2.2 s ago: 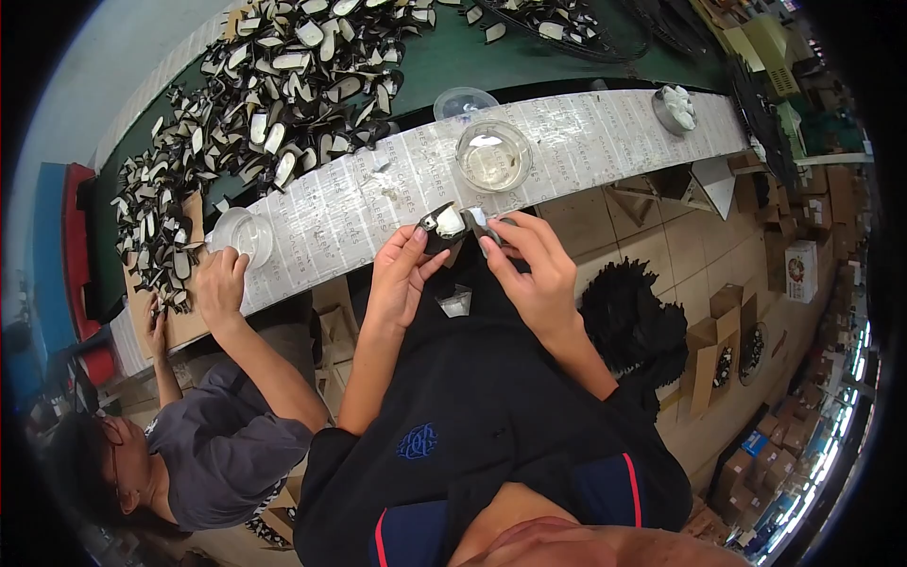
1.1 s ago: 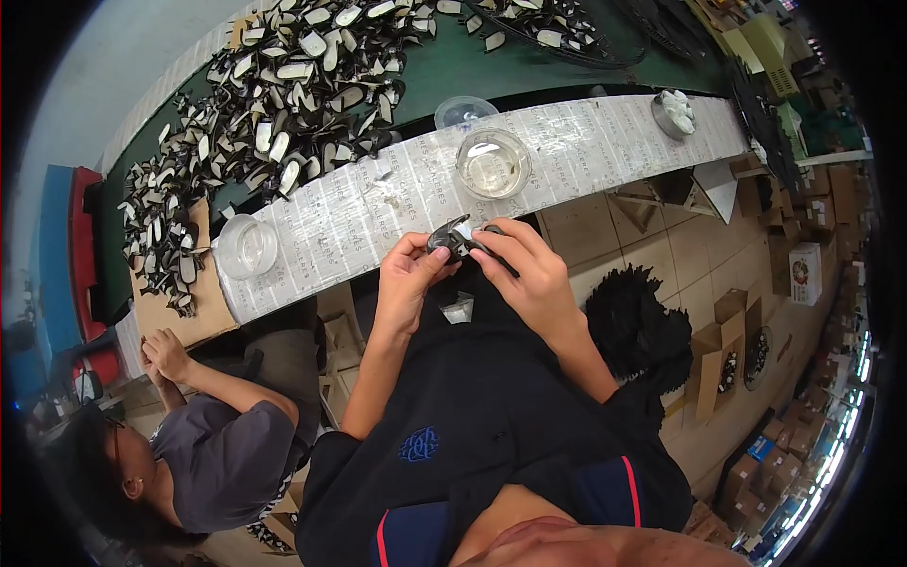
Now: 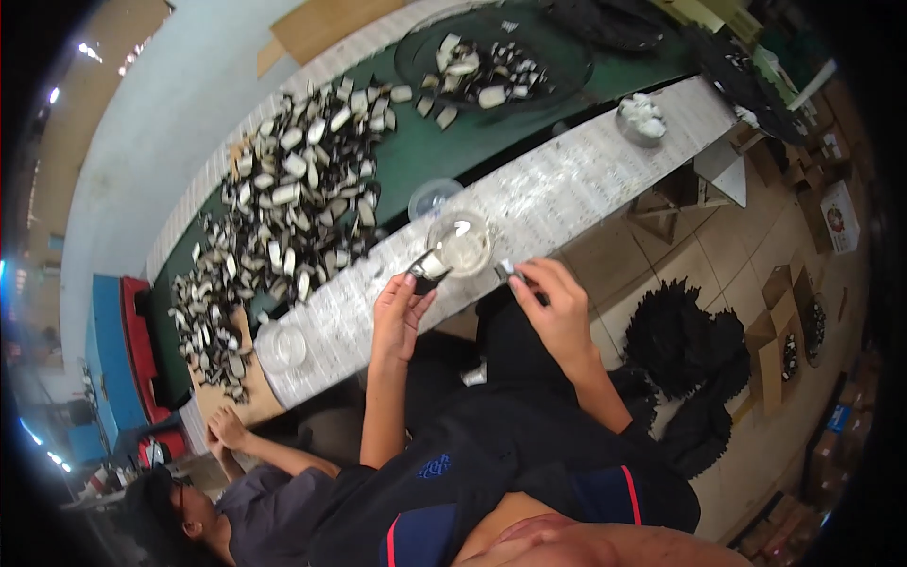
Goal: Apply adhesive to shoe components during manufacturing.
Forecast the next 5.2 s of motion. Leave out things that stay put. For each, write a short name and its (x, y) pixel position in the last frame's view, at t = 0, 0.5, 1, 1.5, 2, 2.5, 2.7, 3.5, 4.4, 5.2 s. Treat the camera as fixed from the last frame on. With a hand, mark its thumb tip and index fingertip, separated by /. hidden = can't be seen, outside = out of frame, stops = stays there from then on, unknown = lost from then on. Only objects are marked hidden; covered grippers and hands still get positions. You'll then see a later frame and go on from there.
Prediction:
metal clip applicator with white pad: (510, 272) (564, 267) (539, 274) (491, 280) (444, 297) (451, 297) (441, 298) (420, 325) (420, 335) (423, 323)
black and white shoe heel: hidden hidden (342, 189) (345, 261) (368, 319) (376, 328) (380, 316) (413, 317) (408, 319) (417, 322)
left hand: (406, 275)/(414, 272) (378, 163)/(354, 145) (348, 190)/(343, 179) (344, 258)/(340, 248) (367, 320)/(363, 312) (373, 333)/(362, 318) (373, 330)/(374, 321) (409, 327)/(408, 313) (406, 330)/(405, 316) (417, 333)/(414, 321)
right hand: (518, 284)/(523, 267) (575, 275)/(580, 263) (546, 283)/(553, 270) (498, 292)/(503, 277) (451, 308)/(454, 293) (458, 310)/(459, 288) (456, 312)/(455, 291) (434, 342)/(421, 327) (440, 347)/(429, 330) (439, 340)/(426, 323)

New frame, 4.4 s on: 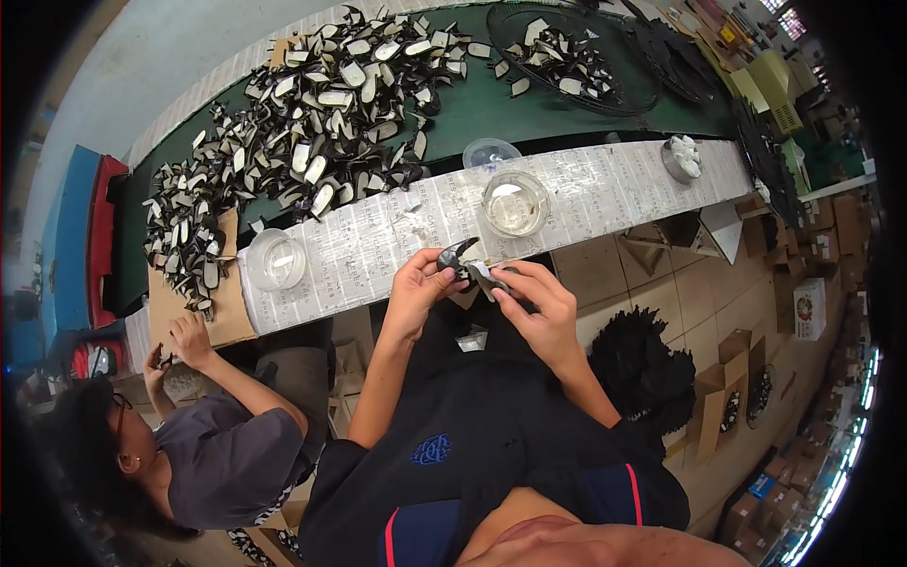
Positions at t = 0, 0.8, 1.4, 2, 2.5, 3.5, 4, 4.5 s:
metal clip applicator with white pad: (485, 275) (489, 264) (513, 251) (489, 266) (501, 257) (544, 249) (560, 262) (548, 261)
black and white shoe heel: (455, 259) (466, 264) (468, 262) (464, 263) (468, 260) (480, 279) (518, 308) (513, 333)
left hand: (451, 270)/(450, 255) (464, 275)/(461, 263) (453, 268)/(457, 262) (454, 267)/(457, 265) (452, 265)/(457, 264) (453, 274)/(472, 275) (491, 299)/(493, 301) (475, 314)/(494, 322)
right hand: (501, 293)/(499, 272) (498, 286)/(495, 264) (521, 273)/(525, 252) (494, 292)/(497, 270) (509, 280)/(513, 260) (554, 265)/(561, 247) (570, 270)/(573, 256) (560, 268)/(565, 252)

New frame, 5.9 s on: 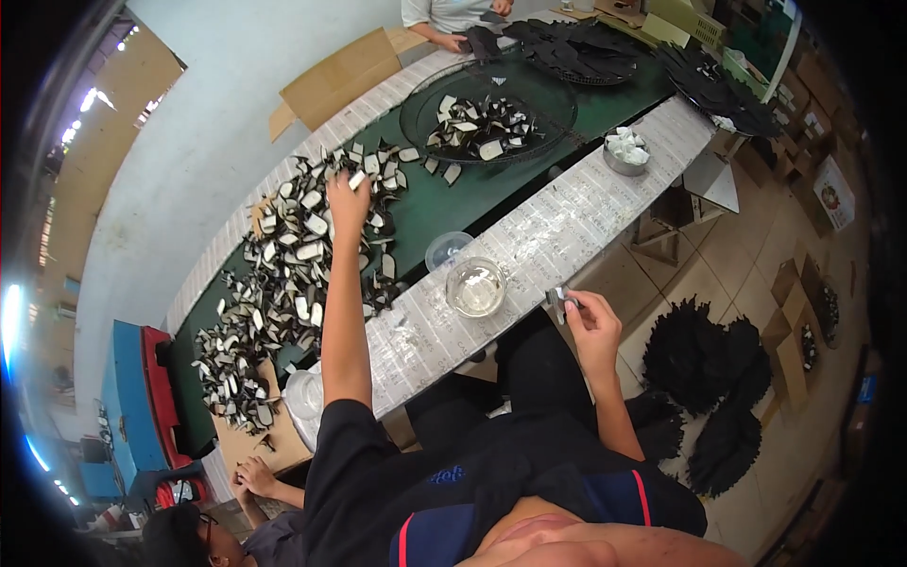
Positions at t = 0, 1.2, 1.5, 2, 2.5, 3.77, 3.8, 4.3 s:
metal clip applicator with white pad: (560, 301) (556, 311) (512, 308) (446, 343) (443, 359) (457, 354) stops
black and white shoe heel: hidden (375, 248) (411, 330) (421, 347) (440, 358) (450, 357) stops
left hand: (382, 181)/(357, 172) (383, 253)/(377, 249) (407, 338)/(399, 329) (421, 359)/(413, 348) (437, 369)/(430, 353) (444, 369)/(440, 354) stops
right hand: (576, 305)/(576, 295) (563, 315)/(565, 305) (523, 316)/(523, 303) (463, 350)/(460, 336) (455, 374)/(446, 362) (474, 364)/(468, 350) (473, 364)/(467, 351) (466, 368)/(458, 353)

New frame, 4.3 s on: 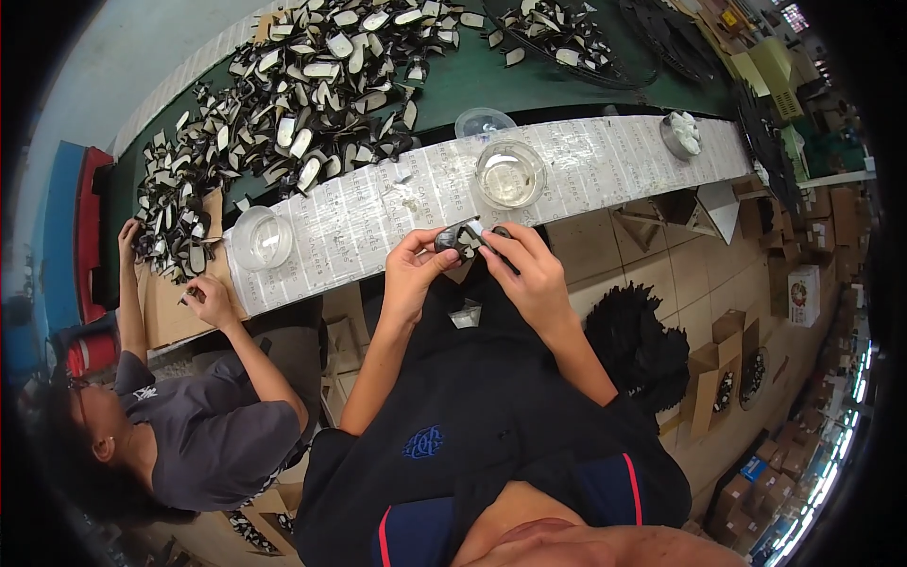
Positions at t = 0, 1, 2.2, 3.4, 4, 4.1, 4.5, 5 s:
metal clip applicator with white pad: (483, 232) (483, 237) (490, 240) (538, 221) (568, 143) (562, 146) stops
black and white shoe heel: (458, 240) (458, 239) (461, 239) (468, 248) (490, 225) (468, 189) (562, 22) hidden
left hand: (453, 252)/(447, 232) (447, 244)/(449, 236) (448, 242)/(450, 235) (446, 248)/(452, 243) (462, 220)/(474, 206) (448, 186)/(456, 179) (498, 2)/(495, 3) (412, 74)/(409, 53)
right hand: (488, 256)/(490, 235) (489, 258)/(491, 239) (494, 261)/(498, 240) (552, 231)/(560, 216) (586, 147)/(582, 142) (583, 148)/(579, 143) (573, 148)/(571, 143) (570, 145)/(567, 143)

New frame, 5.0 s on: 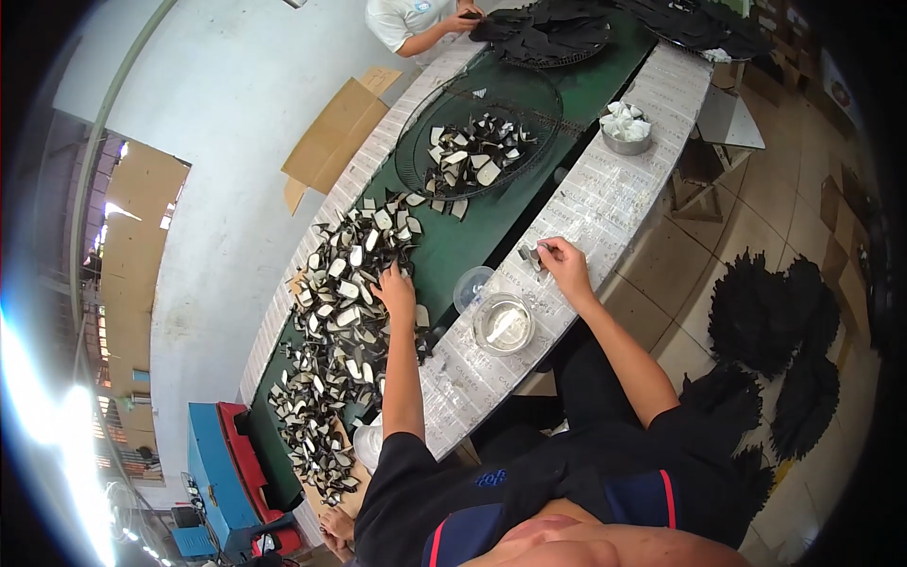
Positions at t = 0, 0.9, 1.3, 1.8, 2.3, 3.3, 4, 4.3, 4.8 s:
metal clip applicator with white pad: (531, 257) (534, 255) (516, 295) (480, 392) (479, 406) (481, 414) (482, 397) (483, 388) (478, 403)
black and white shoe heel: (400, 268) (459, 375) (451, 386) (484, 389) (478, 399) stops
left hand: (409, 275)/(396, 262) (461, 377)/(445, 381) (453, 394)/(449, 389) (478, 398)/(485, 389) (477, 407)/(481, 397) (479, 412)/(482, 400) (484, 413)/(486, 403) (481, 412)/(484, 402) (471, 410)/(482, 404)
right hand: (541, 249)/(540, 247) (543, 243)/(541, 241) (527, 291)/(524, 280) (491, 401)/(481, 393) (493, 417)/(479, 410) (497, 420)/(489, 408) (495, 408)/(484, 398) (498, 398)/(488, 388) (492, 412)/(483, 400)

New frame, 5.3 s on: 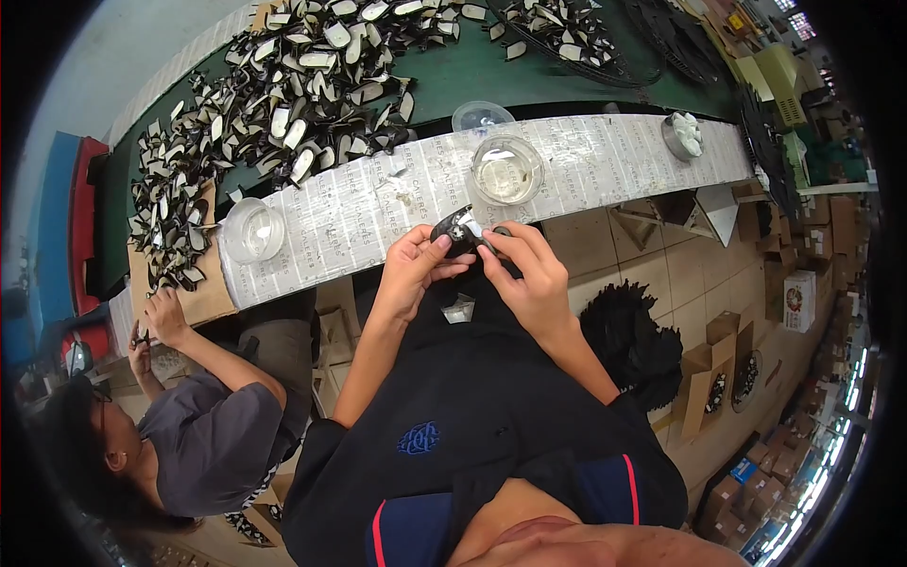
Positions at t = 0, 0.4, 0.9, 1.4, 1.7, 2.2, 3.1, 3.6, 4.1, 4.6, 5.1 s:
metal clip applicator with white pad: (480, 234) (502, 217) (492, 219) (567, 163) (566, 149) (560, 154) stops
black and white shoe heel: (453, 232) (457, 229) (458, 226) (433, 242) (401, 269) (456, 129) (533, 141) (519, 66) hidden hidden hidden
left hand: (442, 236)/(450, 237) (439, 233)/(449, 234) (439, 233)/(450, 232) (419, 251)/(437, 231) (386, 287)/(419, 249) (454, 146)/(468, 130) (525, 149)/(547, 136) (505, 67)/(512, 69) (393, 29)/(394, 33) (291, 103)/(302, 108) (302, 101)/(315, 110)
right hand: (487, 253)/(492, 235) (510, 237)/(517, 220) (502, 239)/(507, 223) (577, 167)/(578, 159) (582, 152)/(581, 147) (574, 158)/(574, 153) stops

